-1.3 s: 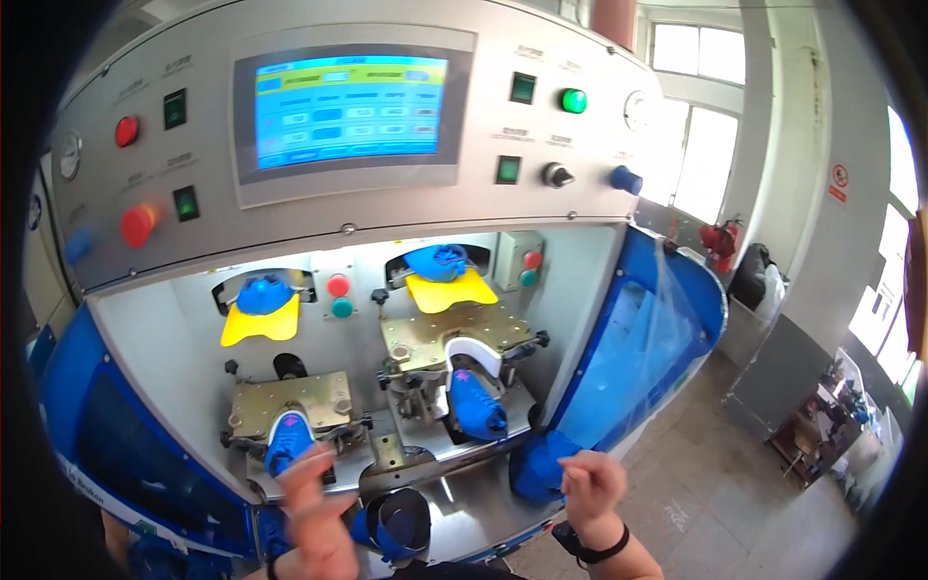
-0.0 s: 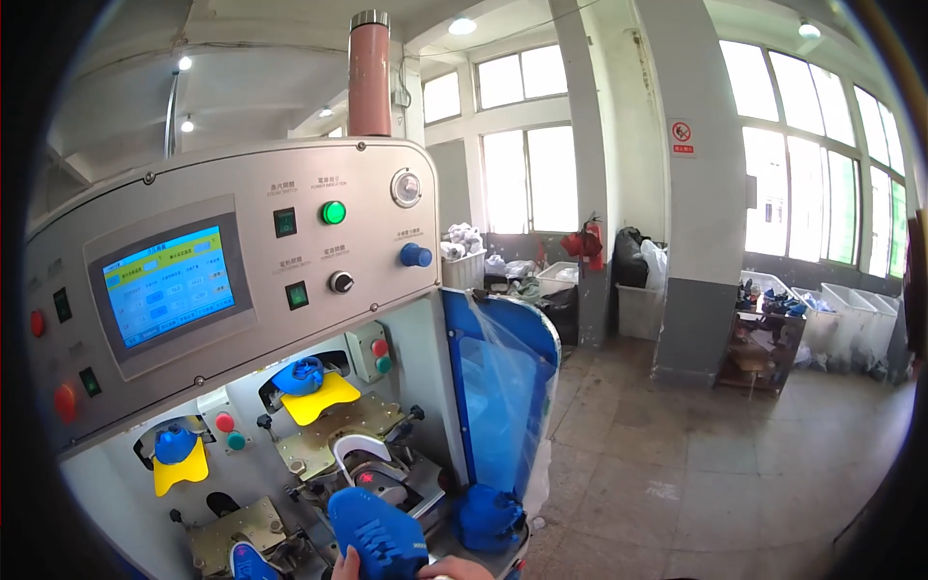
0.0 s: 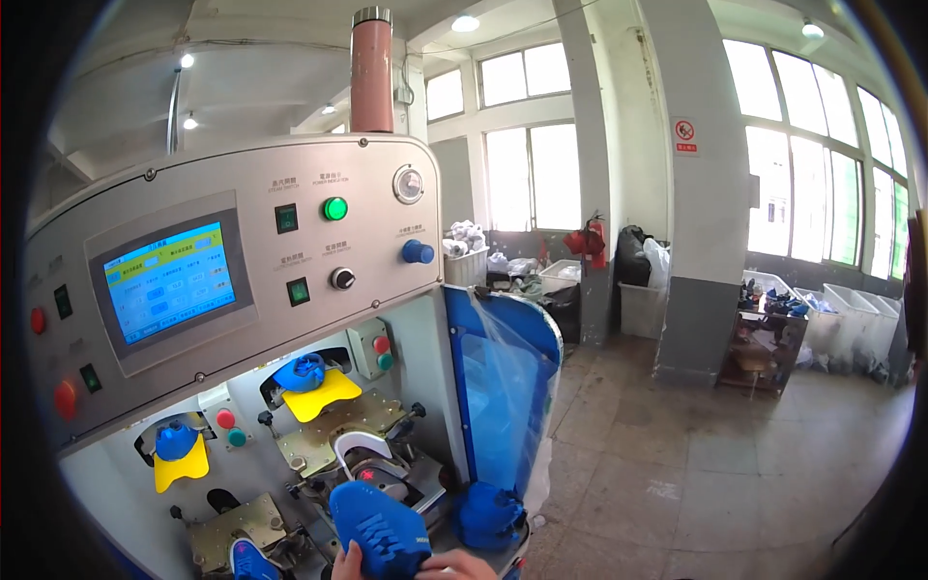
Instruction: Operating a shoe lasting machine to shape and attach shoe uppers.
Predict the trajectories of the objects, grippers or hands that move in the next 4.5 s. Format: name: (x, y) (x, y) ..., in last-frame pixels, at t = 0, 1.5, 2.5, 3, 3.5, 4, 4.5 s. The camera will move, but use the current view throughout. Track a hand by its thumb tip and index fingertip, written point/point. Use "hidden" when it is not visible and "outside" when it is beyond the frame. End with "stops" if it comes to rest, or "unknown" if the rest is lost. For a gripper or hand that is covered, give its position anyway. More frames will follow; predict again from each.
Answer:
blue shoe upper: (380, 532) (387, 549) outside outside (498, 478) (504, 487) (488, 493)
left hand: (351, 543)/(364, 532) (329, 538)/(347, 527) outside outside outside outside outside
right hand: outside/(424, 571) (460, 535)/(443, 529) outside outside (539, 499)/(532, 490) (534, 485)/(532, 472) (533, 487)/(526, 464)

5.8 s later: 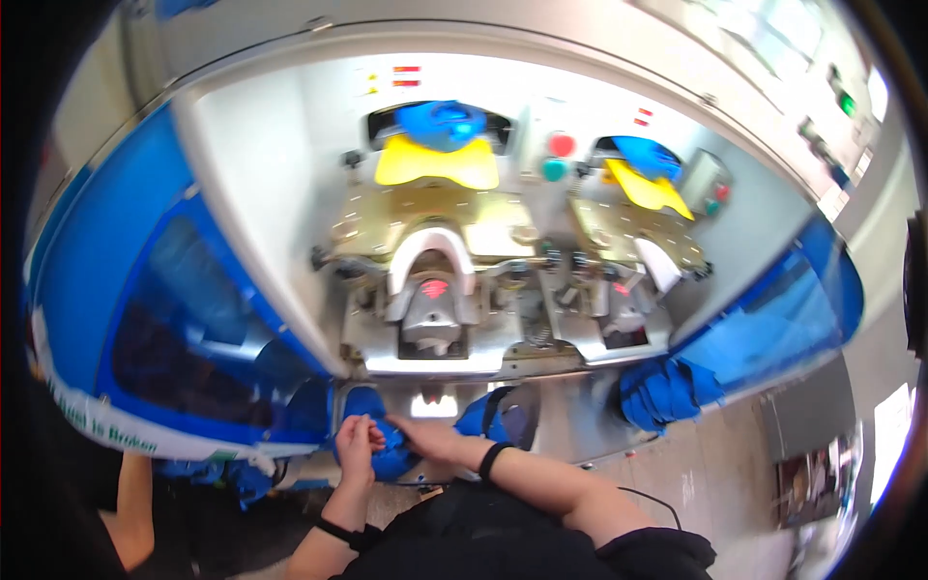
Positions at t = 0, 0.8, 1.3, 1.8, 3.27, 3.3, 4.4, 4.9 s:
blue shoe upper: (386, 447) (711, 383) (715, 372) (705, 374) hidden hidden (701, 377) (701, 377)
blue shoe upper: (439, 125) (439, 125) (439, 125) (439, 125) (441, 123) (440, 123) (431, 316) (431, 310)
blue shoe upper: (497, 418) (497, 418) (497, 418) (497, 418) (456, 438) (455, 440) (439, 404) (438, 388)
left hand: (359, 417)/(367, 426) (450, 386)/(453, 402) (463, 397)/(467, 411) (457, 401)/(461, 415) (438, 364)/(460, 377) (438, 368)/(460, 376) (415, 366)/(429, 372) (417, 352)/(432, 359)
right hand: (406, 446)/(389, 417) (729, 400)/(734, 387) (708, 395)/(729, 389) (702, 395)/(729, 383) (467, 142)/(471, 116) (461, 142)/(465, 119) (427, 378)/(434, 367) (434, 365)/(436, 359)

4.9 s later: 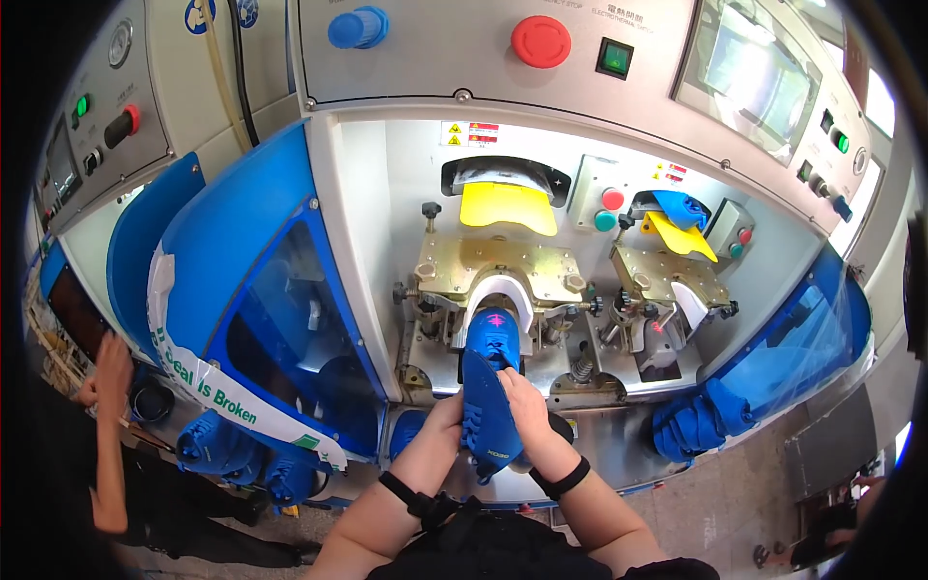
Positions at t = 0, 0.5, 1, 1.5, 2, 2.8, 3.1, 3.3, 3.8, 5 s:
blue shoe upper: (493, 339) (490, 340) (497, 340) (502, 354) (496, 354) (490, 355) (474, 355) (481, 355) (476, 357) (491, 354)
blue shoe upper: (487, 415) (480, 415) (479, 417) (477, 418) (499, 372) (512, 188) stops
blue shoe upper: (680, 209) (680, 209) (680, 209) (680, 209) (680, 209) (680, 209) (680, 209) (680, 209) (680, 209) (654, 216)
left hand: (473, 379)/(486, 386) (473, 383)/(486, 385) (474, 414)/(485, 413) (465, 418)/(482, 411) (478, 383)/(491, 389) (469, 380)/(473, 397) (452, 378)/(459, 398) (459, 380)/(466, 398) (455, 384)/(464, 398) (480, 390)/(495, 403)
right hand: (493, 389)/(494, 383) (491, 382)/(488, 345) (483, 385)/(491, 346) (496, 491)/(490, 476) (521, 458)/(517, 440) (514, 204)/(527, 180) (555, 227)/(585, 197) (575, 265)/(604, 234) (565, 262)/(592, 225) (656, 223)/(662, 212)

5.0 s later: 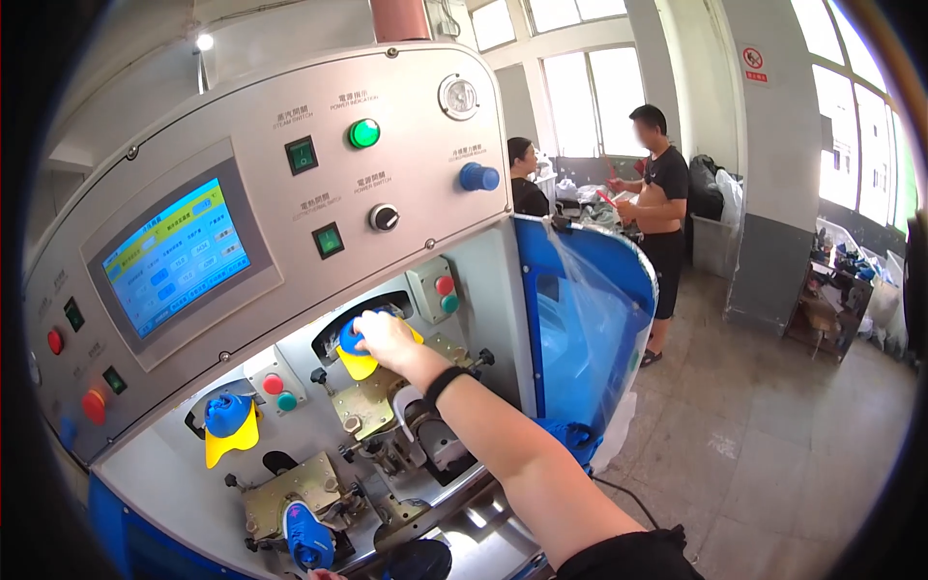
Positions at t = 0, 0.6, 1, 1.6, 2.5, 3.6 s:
blue shoe upper: (358, 336) (450, 472) (461, 472) (475, 475) (439, 446) (439, 443)
left hand: (308, 569)/(326, 574) (451, 515)/(449, 499) (474, 514)/(469, 498) (495, 525)/(473, 502) (450, 478)/(458, 473) (452, 473)/(444, 477)
right hand: (357, 346)/(357, 332) (482, 524)/(469, 507) (502, 523)/(493, 501) (503, 512)/(474, 472) (446, 464)/(438, 453) (444, 458)/(437, 449)

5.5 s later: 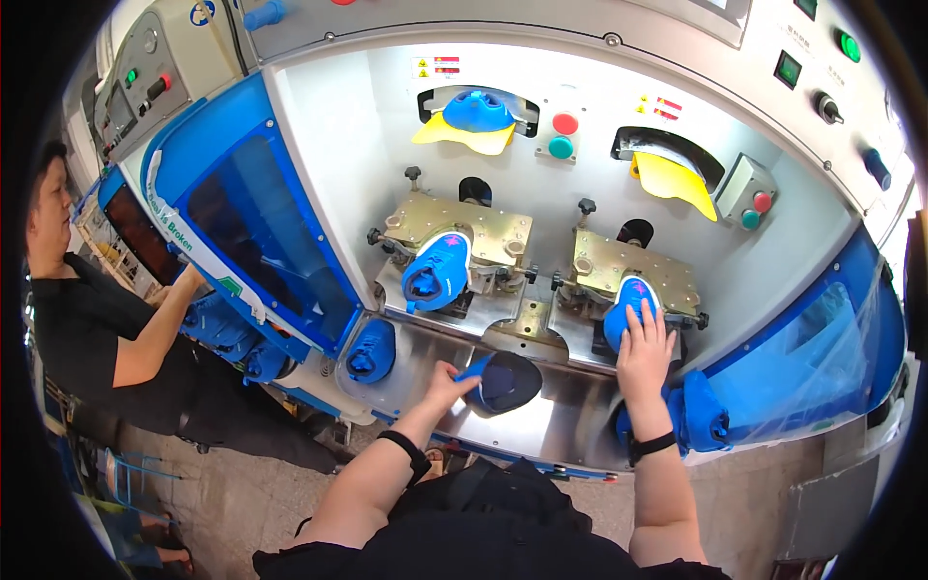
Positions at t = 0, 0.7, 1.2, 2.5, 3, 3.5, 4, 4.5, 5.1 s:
blue shoe upper: (705, 412) (705, 412) (705, 412) (705, 412) (705, 412) (705, 412) (710, 419) (664, 413) (498, 420)
blue shoe upper: (499, 381) (506, 386) (680, 207) (668, 158) stops
stack of blue shoe uppers: (679, 420) (679, 420) (679, 420) (679, 420) (679, 420) (679, 420) (665, 434) (632, 422) (534, 424)
left hand: (476, 380)/(454, 372) (463, 380)/(459, 375) (474, 398)/(464, 380) (471, 413)/(460, 378) (495, 406)/(485, 372) (515, 412)/(513, 399) (695, 444)/(721, 376) (633, 440)/(649, 386) (496, 415)/(499, 399)
right hand: (630, 333)/(633, 312) (513, 428)/(514, 414) (692, 266)/(701, 246) (739, 379)/(740, 367) (727, 476)/(727, 469) (624, 465)/(612, 463) (651, 446)/(638, 441) (653, 438)/(632, 432) (574, 429)/(583, 434)

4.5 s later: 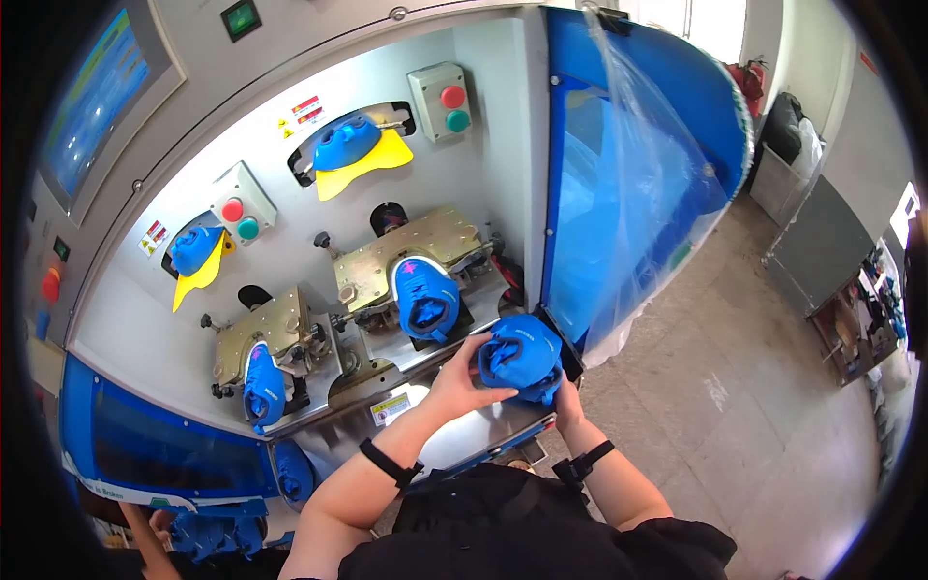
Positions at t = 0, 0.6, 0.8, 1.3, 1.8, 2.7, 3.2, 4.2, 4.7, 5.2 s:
blue shoe upper: (519, 352) (397, 457) (398, 458) (385, 447) (371, 448) (345, 467) hidden hidden (366, 444) (375, 449)
blue shoe upper: (262, 386) (262, 386) (262, 386) (262, 386) (262, 386) (304, 496) (366, 438) (549, 416) (528, 381) (472, 375)
stack of blue shoe uppers: (525, 365) (453, 427) (460, 418) (455, 419) (451, 412) (461, 416) (461, 416) (461, 416) (438, 421) (446, 428)
left hand: (512, 395)/(494, 336) (394, 454)/(399, 433) (398, 442)/(413, 441) (404, 454)/(382, 441) (410, 463)/(371, 432) (321, 492)/(331, 485) (425, 470)/(431, 453) (488, 440)/(506, 401) (391, 458)/(369, 429) (405, 485)/(355, 438)
right hand: (560, 361)/(544, 367) (478, 410)/(498, 403) (482, 393)/(493, 393) (481, 394)/(493, 386) (465, 410)/(479, 383) (399, 464)/(388, 450) (406, 471)/(405, 426) (521, 465)/(528, 441) (522, 416)/(536, 408) (489, 388)/(496, 380)

